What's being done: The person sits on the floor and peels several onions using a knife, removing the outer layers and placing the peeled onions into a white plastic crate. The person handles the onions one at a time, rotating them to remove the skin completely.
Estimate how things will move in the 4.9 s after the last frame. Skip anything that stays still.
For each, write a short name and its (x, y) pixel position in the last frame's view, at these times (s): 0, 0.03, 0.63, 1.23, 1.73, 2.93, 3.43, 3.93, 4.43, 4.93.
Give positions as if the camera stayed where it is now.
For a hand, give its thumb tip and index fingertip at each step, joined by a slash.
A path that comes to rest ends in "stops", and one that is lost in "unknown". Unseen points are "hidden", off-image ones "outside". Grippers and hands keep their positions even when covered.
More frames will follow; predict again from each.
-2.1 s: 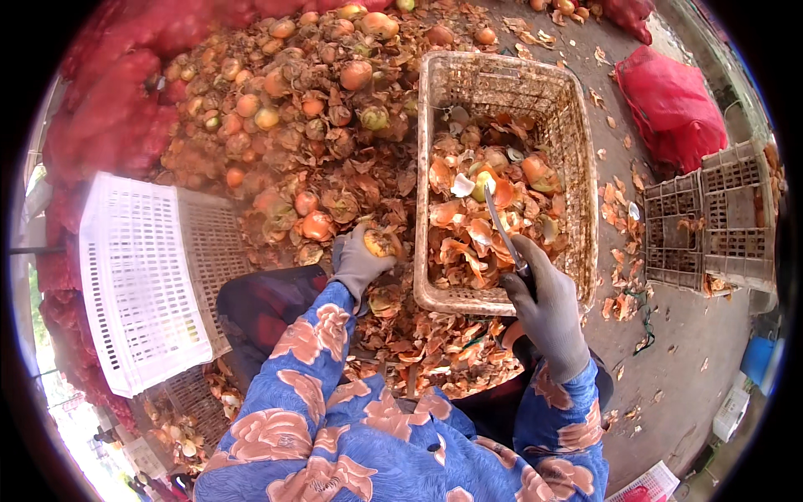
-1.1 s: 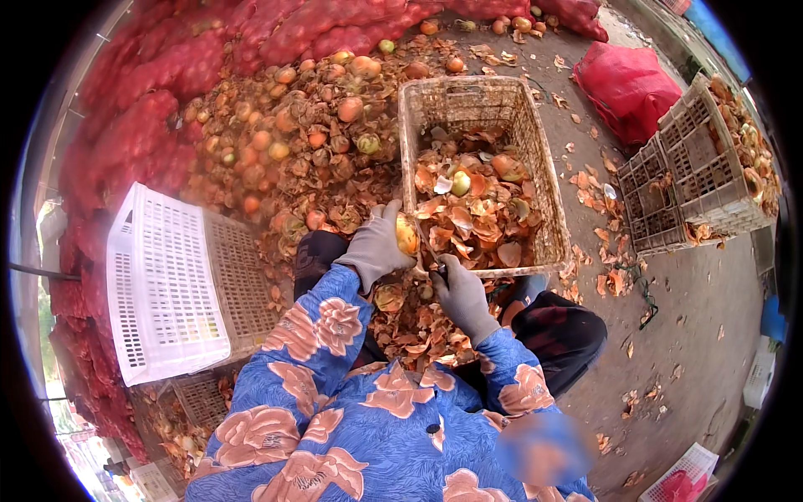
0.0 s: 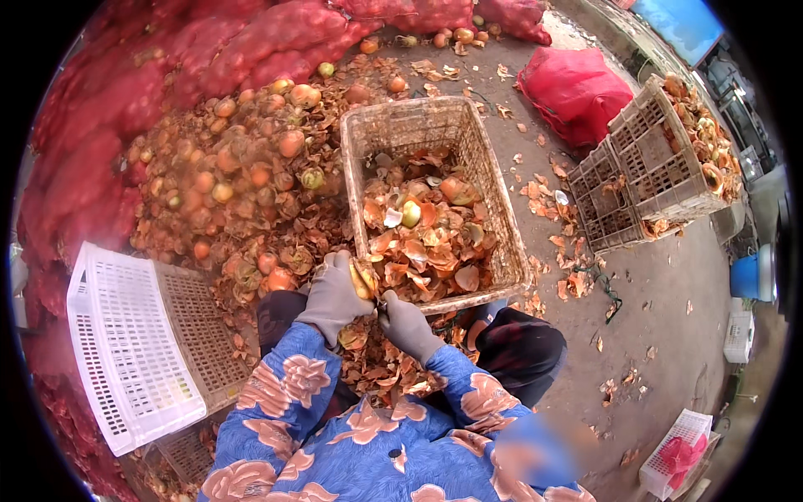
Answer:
large yellow onion: (360, 280) (362, 279) (358, 276) (363, 275) (363, 278) (385, 272) (373, 268) (360, 277) (362, 284) (363, 278)
curved knife with black handle: (378, 294) (379, 293) (379, 285) (380, 279) (401, 265) (434, 245) (397, 250) (387, 264) (409, 284) (390, 301)
left hand: (371, 304)/(346, 256) (371, 304)/(347, 256) (368, 296)/(345, 260) (373, 297)/(347, 261) (372, 303)/(365, 262) (382, 303)/(364, 248) (380, 296)/(361, 251) (375, 303)/(347, 268) (373, 303)/(346, 266) (374, 305)/(344, 272)
right hand: (379, 312)/(387, 302) (379, 313)/(387, 302) (381, 308)/(389, 302) (393, 304)/(400, 292) (421, 297)/(423, 282) (415, 270)/(411, 256) (381, 281)/(389, 253) (376, 293)/(378, 270) (407, 305)/(411, 289) (394, 318)/(396, 305)

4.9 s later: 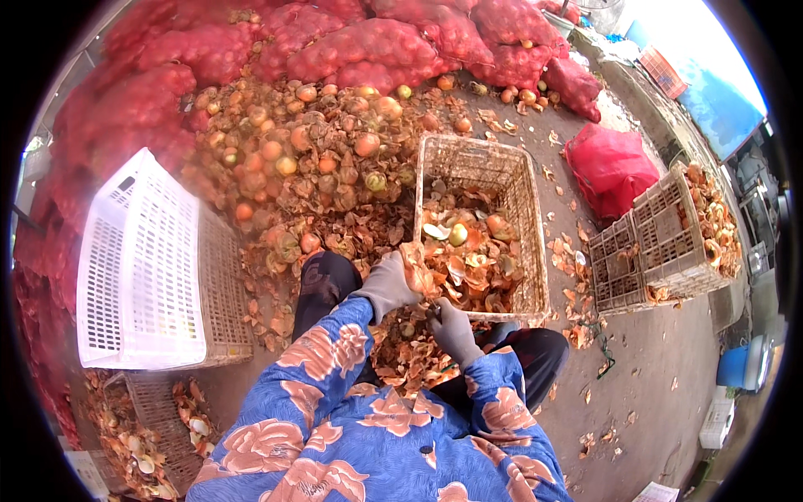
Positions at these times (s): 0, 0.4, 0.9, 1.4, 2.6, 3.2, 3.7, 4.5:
large yellow onion: (414, 272) (418, 276) (419, 275) (421, 275) (420, 268) (421, 270) (440, 232) (468, 220)
curved knife with black handle: (430, 300) (428, 300) hidden hidden hidden (455, 277) (503, 262) (510, 215)
left hand: (419, 298)/(397, 264) (421, 301)/(400, 267) (427, 301)/(404, 268) (429, 294)/(406, 260) (428, 286)/(406, 260) (419, 276)/(415, 260) (435, 248)/(437, 215) (459, 234)/(457, 202)
right hand: (430, 315)/(435, 304) (429, 313)/(435, 306) (433, 304)/(439, 298) (431, 296)/(439, 293) (443, 293)/(445, 289) (466, 294)/(467, 287) (502, 269)/(507, 266) (491, 234)/(490, 222)

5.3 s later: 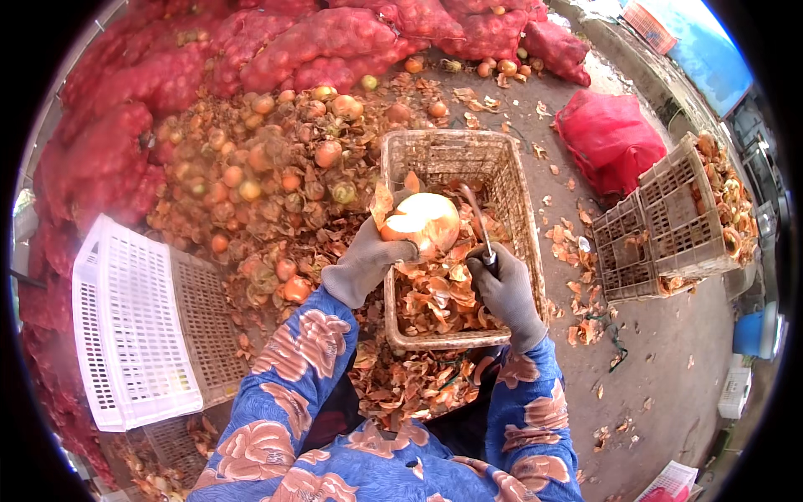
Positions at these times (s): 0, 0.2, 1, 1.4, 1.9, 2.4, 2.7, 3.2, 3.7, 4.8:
large yellow onion: (423, 225) (420, 221) (425, 223) (428, 233) (412, 209) (412, 215) (408, 207) (405, 212) (405, 215) (410, 243)
curved knife with black handle: (483, 231) (464, 241) (461, 251) (462, 260) (468, 286) (449, 251) (450, 243) (447, 239) (454, 253) (482, 259)
left hand: (413, 251)/(423, 198) (411, 249)/(419, 194) (403, 234)/(419, 202) (398, 226)/(433, 218) (369, 201)/(413, 193) (381, 209)/(412, 196) (393, 219)/(399, 191) (387, 214)/(392, 188) (402, 226)/(393, 189) (396, 254)/(411, 211)
right hand: (472, 262)/(475, 261) (461, 271)/(466, 270) (449, 284)/(452, 283) (450, 282)/(450, 282) (456, 293)/(459, 289) (453, 278)/(456, 272) (454, 270)/(461, 261) (453, 269)/(460, 266) (451, 268)/(456, 264) (472, 297)/(469, 301)

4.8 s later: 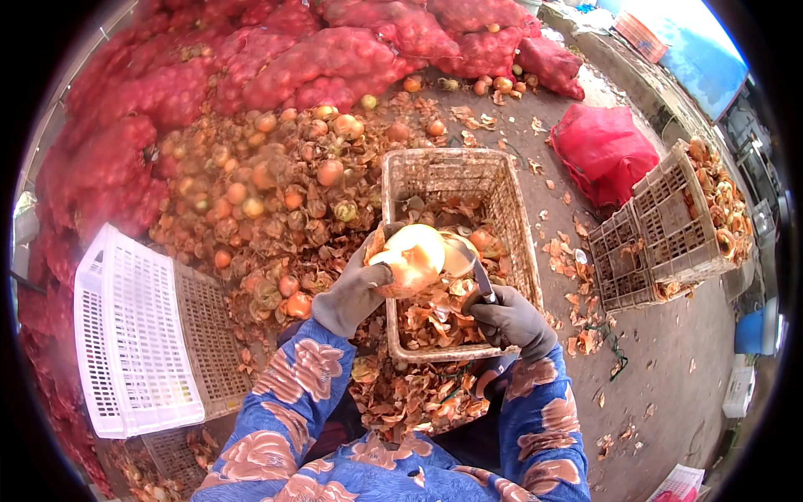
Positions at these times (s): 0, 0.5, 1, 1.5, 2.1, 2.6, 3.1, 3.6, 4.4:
large yellow onion: (410, 259) (427, 269) (435, 258) (442, 265) (417, 257) (425, 264) (427, 269) (416, 265) (436, 259)
curved knife with black handle: (479, 272) (473, 239) (528, 234) (527, 229) (589, 240) (460, 267) (441, 257) (508, 265) (485, 240)
left hand: (397, 269)/(411, 228) (408, 282)/(423, 242) (406, 258)/(425, 238) (419, 278)/(434, 256) (396, 260)/(417, 243) (411, 270)/(422, 256) (423, 285)/(424, 260) (401, 278)/(417, 247) (421, 272)/(418, 231)
right hand: (471, 309)/(468, 313) (458, 270)/(462, 259) (495, 256)/(486, 256) (495, 263)/(487, 250) (565, 246)/(556, 246) (460, 282)/(470, 243) (456, 283)/(460, 250) (505, 269)/(513, 255) (459, 278)/(466, 251)

